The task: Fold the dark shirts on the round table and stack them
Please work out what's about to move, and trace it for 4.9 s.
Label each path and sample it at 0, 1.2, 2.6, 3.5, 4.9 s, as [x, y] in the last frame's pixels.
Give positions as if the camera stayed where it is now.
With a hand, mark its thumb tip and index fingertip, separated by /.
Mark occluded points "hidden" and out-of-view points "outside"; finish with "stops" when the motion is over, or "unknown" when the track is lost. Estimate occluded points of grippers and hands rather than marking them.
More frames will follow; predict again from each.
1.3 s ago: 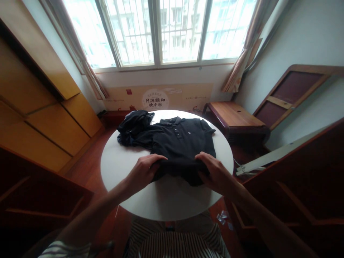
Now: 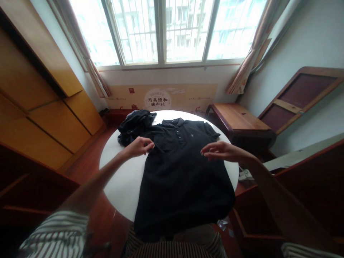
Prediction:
black polo shirt: [183, 165] [179, 155] [179, 163] stops
left hand: [154, 145]/[154, 149] [165, 123]/[166, 121] [145, 202]/[145, 208] [176, 151]/[176, 145] [142, 114]/[142, 110]
right hand: [206, 157]/[201, 156] [188, 126]/[188, 120] [221, 205]/[218, 202] [217, 128]/[217, 128] [202, 214]/[195, 211]

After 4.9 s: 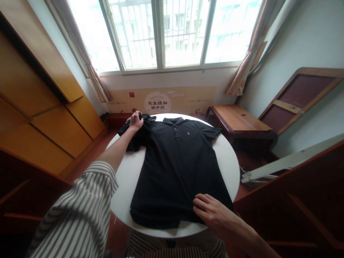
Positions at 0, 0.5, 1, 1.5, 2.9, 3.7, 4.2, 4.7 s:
left hand: [142, 118]/[141, 114] [168, 142]/[165, 135] [167, 141]/[164, 135] [167, 142]/[164, 135] [154, 215]/[153, 214] [140, 212]/[144, 212] [138, 215]/[146, 213] [135, 203]/[137, 198]

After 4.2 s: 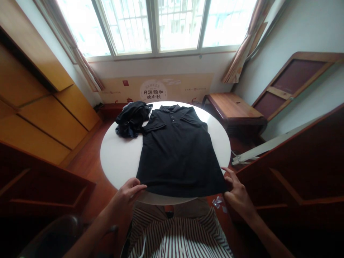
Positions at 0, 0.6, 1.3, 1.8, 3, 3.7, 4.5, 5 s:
black polo shirt: [177, 148] [178, 149] [178, 150] [177, 155] [177, 153] [178, 149] [178, 143] [178, 146]
left hand: [140, 189]/[147, 187] [138, 179]/[139, 175] [117, 183]/[116, 172] [117, 203]/[122, 197] [153, 114]/[153, 113] [166, 120]/[166, 117] [128, 179]/[141, 177] [158, 115]/[157, 119]
right hand: [227, 192]/[220, 168] [226, 172]/[228, 156] unknown

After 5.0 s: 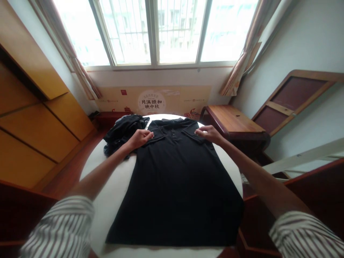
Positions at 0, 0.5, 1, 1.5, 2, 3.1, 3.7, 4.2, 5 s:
black polo shirt: [176, 173] [179, 165] [178, 164] [176, 166] stops
left hand: [154, 134]/[152, 138] [167, 120]/[164, 119] [163, 117]/[163, 111] [168, 133]/[171, 129] [145, 227]/[150, 197] [131, 214]/[137, 210] [149, 167]/[149, 159] [124, 210]/[132, 200] [99, 232]/[117, 230]
right hand: [194, 132]/[196, 135] [180, 120]/[182, 118] [180, 117]/[181, 112] [177, 146]/[174, 139] [208, 225]/[203, 197] [235, 203]/[223, 202] [194, 163]/[192, 153] [227, 217]/[226, 196] [244, 227]/[239, 222]

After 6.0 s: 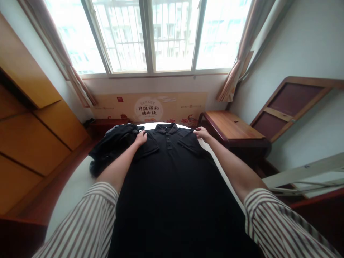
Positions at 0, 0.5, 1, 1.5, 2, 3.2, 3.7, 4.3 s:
black polo shirt: [173, 179] [173, 181] [171, 219] [174, 227] [174, 216] [175, 212] [175, 178] [174, 177]
left hand: [148, 134]/[146, 132] [147, 125]/[147, 125] [111, 211]/[118, 209] [103, 256]/[111, 254] [127, 166]/[124, 170] [135, 162]/[133, 161] [148, 167]/[150, 165] [136, 198]/[139, 199]
right hand: [193, 129]/[194, 130] [186, 125]/[189, 123] [245, 213]/[237, 212] [259, 242]/[248, 238] [212, 169]/[219, 175] [208, 157]/[215, 157] [196, 162]/[198, 158] [203, 211]/[190, 209]

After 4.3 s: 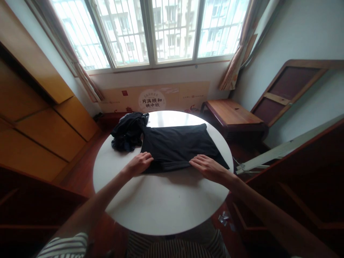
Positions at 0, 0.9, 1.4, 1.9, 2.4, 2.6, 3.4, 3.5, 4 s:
black polo shirt: [177, 148] [182, 147] [191, 143] [193, 149] [198, 147] [198, 147] [197, 151] [193, 154] [185, 158]
left hand: [150, 161]/[152, 163] [153, 144]/[152, 138] [211, 158]/[211, 142] [178, 165]/[184, 154] [185, 165]/[192, 153] [184, 165]/[191, 153] [176, 172]/[180, 168] [169, 175]/[174, 171] [178, 185]/[187, 182]
right hand: [198, 165]/[188, 165] [164, 163]/[160, 155] [202, 135]/[195, 134] unknown

